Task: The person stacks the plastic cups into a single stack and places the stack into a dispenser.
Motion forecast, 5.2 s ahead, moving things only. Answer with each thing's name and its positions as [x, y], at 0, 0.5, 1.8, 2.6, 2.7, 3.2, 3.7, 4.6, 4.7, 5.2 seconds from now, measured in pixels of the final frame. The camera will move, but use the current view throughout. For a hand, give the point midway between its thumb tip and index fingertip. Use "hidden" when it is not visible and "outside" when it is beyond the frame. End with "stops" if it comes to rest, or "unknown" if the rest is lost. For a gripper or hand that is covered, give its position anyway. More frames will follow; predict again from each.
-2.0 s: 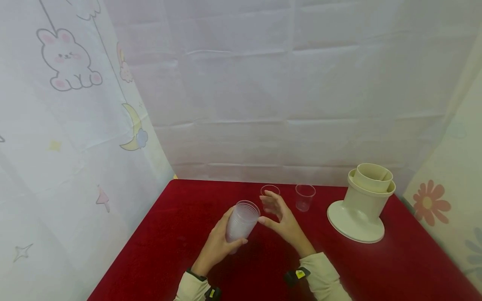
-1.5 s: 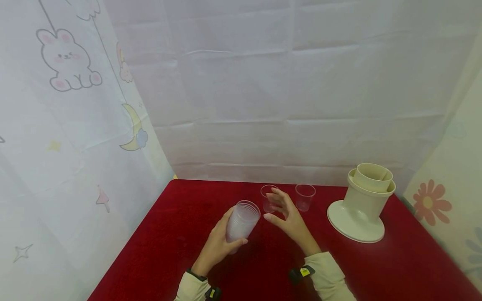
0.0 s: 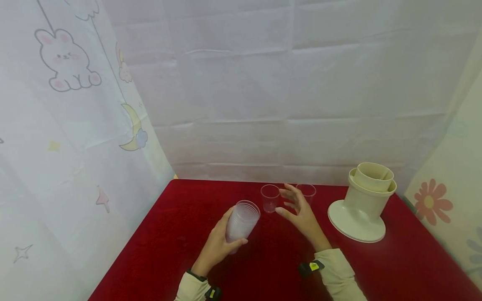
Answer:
right hand: [287, 198] [290, 198] [297, 194] [304, 193] [305, 193] [308, 193] [312, 192] [318, 192] stops

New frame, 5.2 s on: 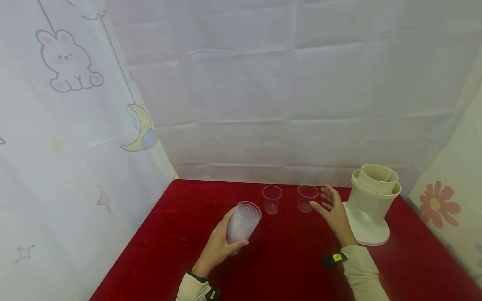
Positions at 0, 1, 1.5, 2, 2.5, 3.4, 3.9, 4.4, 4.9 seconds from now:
clear plastic cup: [307, 198] [307, 198] [307, 198] [307, 198] [307, 198] [307, 195] [309, 195] [309, 192] [311, 186]
right hand: [324, 194] [325, 193] [325, 194] [323, 194] [320, 192] [315, 191] [314, 191] [314, 187] [316, 184]

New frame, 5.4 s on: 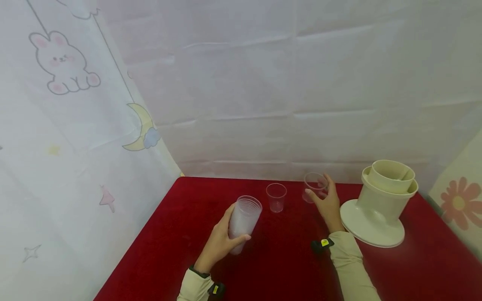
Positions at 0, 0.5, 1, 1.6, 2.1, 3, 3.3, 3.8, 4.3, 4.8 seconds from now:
clear plastic cup: [313, 187] [313, 187] [313, 184] [311, 182] [310, 180] [306, 180] [306, 179] [302, 178] [295, 179] [291, 178]
right hand: [322, 182] [322, 182] [322, 179] [322, 176] [321, 176] [317, 176] [317, 175] [313, 175] [305, 177] [301, 176]

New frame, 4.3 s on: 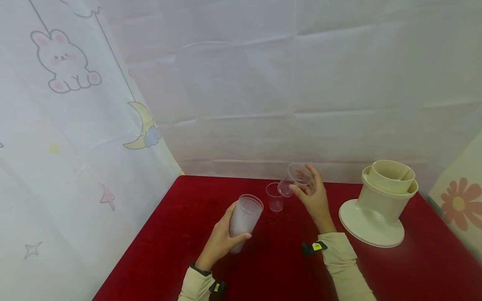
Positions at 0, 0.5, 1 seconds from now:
clear plastic cup: [294, 179] [290, 178] [284, 179]
right hand: [305, 176] [300, 176] [293, 177]

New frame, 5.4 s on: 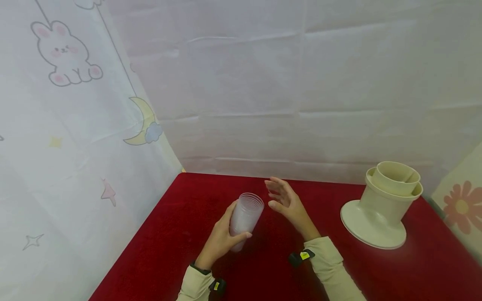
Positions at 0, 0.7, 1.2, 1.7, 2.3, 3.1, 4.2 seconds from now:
right hand: [275, 191] [278, 190] [281, 188] [284, 187] [288, 186] [290, 186] [296, 189]

